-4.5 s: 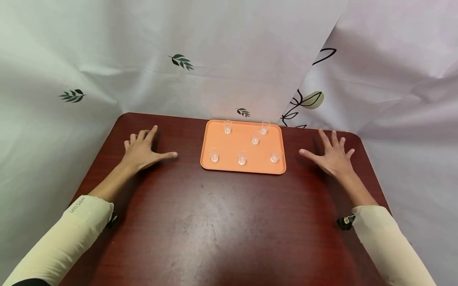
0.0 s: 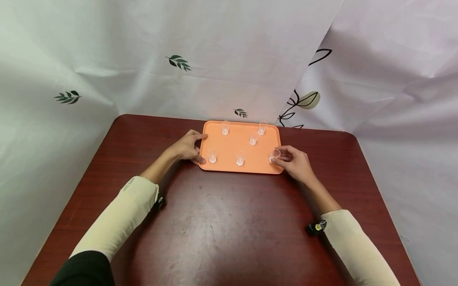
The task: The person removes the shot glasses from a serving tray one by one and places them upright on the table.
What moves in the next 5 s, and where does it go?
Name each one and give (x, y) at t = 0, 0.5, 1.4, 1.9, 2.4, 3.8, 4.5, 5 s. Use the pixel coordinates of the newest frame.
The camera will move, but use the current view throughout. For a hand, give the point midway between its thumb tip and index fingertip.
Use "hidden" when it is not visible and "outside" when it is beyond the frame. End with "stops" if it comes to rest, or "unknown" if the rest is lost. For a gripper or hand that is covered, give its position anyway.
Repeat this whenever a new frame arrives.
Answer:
clear shot glass: (274, 156) (276, 153) (291, 139) (291, 135) (290, 132) stops
right hand: (271, 155) (274, 151) (290, 135) (291, 131) (289, 128) (294, 129) (295, 136) (286, 140)

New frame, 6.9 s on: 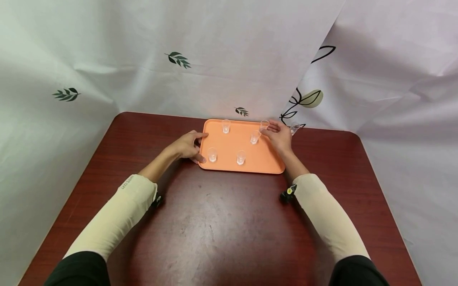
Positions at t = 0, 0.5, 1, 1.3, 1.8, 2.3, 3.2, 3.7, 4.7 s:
clear shot glass: (263, 127) (263, 127) (265, 132) (267, 134) (271, 138) (281, 138) (298, 139) (305, 137) (305, 132)
right hand: (262, 124) (261, 124) (263, 128) (264, 130) (270, 133) (280, 133) (296, 135) (304, 133) (306, 127)

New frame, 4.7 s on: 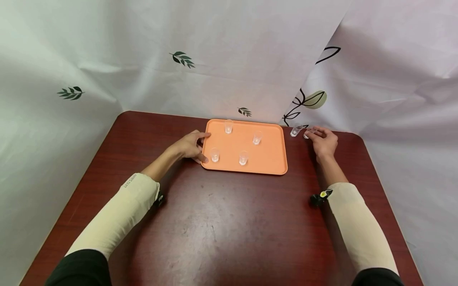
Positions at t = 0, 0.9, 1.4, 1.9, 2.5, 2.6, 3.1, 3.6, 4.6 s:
right hand: (308, 128) (311, 130) (312, 135) (309, 138) (295, 138) (292, 138) (281, 136) (269, 137) (254, 138)

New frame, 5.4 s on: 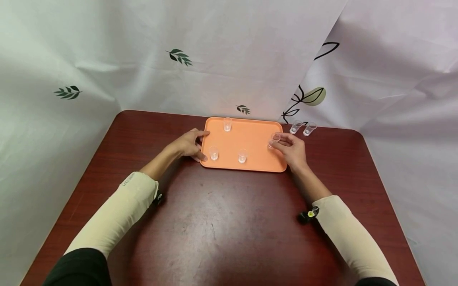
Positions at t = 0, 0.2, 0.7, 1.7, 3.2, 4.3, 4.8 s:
clear shot glass: (273, 141) (279, 141) (293, 141) (313, 140) (323, 133) stops
right hand: (271, 138) (277, 137) (292, 136) (312, 135) (323, 130) (311, 139) (293, 142)

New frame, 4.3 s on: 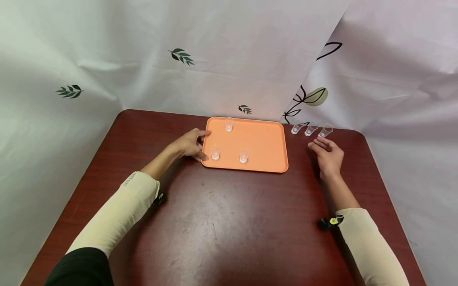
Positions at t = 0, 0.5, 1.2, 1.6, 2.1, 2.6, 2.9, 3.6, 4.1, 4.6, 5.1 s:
clear shot glass: (244, 156) (244, 156) (244, 156) (244, 156) (244, 156) (246, 156) (250, 156) (269, 153) (283, 150) (302, 148) (314, 146)
right hand: (312, 140) (295, 142) (270, 147) (254, 153) (240, 156) (241, 155) (245, 154) (266, 150) (282, 146) (300, 145) (313, 142)

